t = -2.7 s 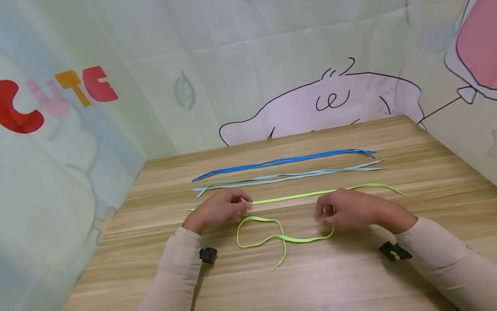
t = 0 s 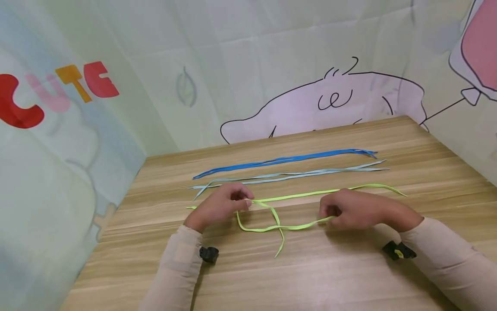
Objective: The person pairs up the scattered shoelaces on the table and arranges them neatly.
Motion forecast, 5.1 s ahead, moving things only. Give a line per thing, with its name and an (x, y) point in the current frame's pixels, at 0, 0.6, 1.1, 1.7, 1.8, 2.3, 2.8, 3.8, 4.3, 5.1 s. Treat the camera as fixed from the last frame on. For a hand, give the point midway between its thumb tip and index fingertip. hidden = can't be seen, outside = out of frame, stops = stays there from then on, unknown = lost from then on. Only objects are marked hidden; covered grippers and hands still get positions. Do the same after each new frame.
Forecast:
neon green shoelace: (262, 230) (265, 218) (268, 217) (271, 211) (271, 209) (270, 196) (272, 187) (274, 180) (278, 181) (282, 198)
left hand: (243, 201) (233, 188) (227, 185) (224, 183) (222, 182) (211, 179) (204, 177) (196, 174) (191, 177) (190, 176)
right hand: (316, 221) (314, 209) (312, 205) (311, 201) (311, 200) (314, 193) (317, 189) (330, 179) (340, 177) (351, 174)

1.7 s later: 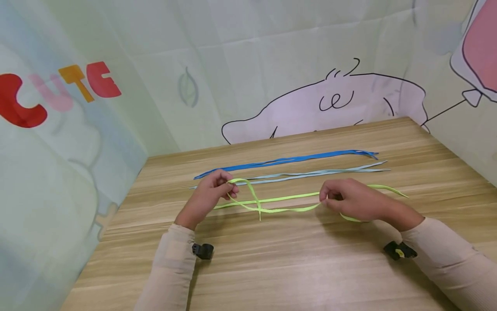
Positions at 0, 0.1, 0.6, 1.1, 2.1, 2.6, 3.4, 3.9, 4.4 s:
neon green shoelace: (272, 211) (272, 209) (271, 196) (273, 187) (276, 180) (279, 181) (284, 198) (287, 193) (292, 182)
left hand: (225, 183) (223, 182) (213, 179) (205, 177) (198, 174) (193, 177) (192, 176) (192, 179) (191, 182)
right hand: (312, 201) (312, 200) (315, 194) (319, 189) (332, 179) (341, 178) (352, 175) (356, 174) (361, 174)

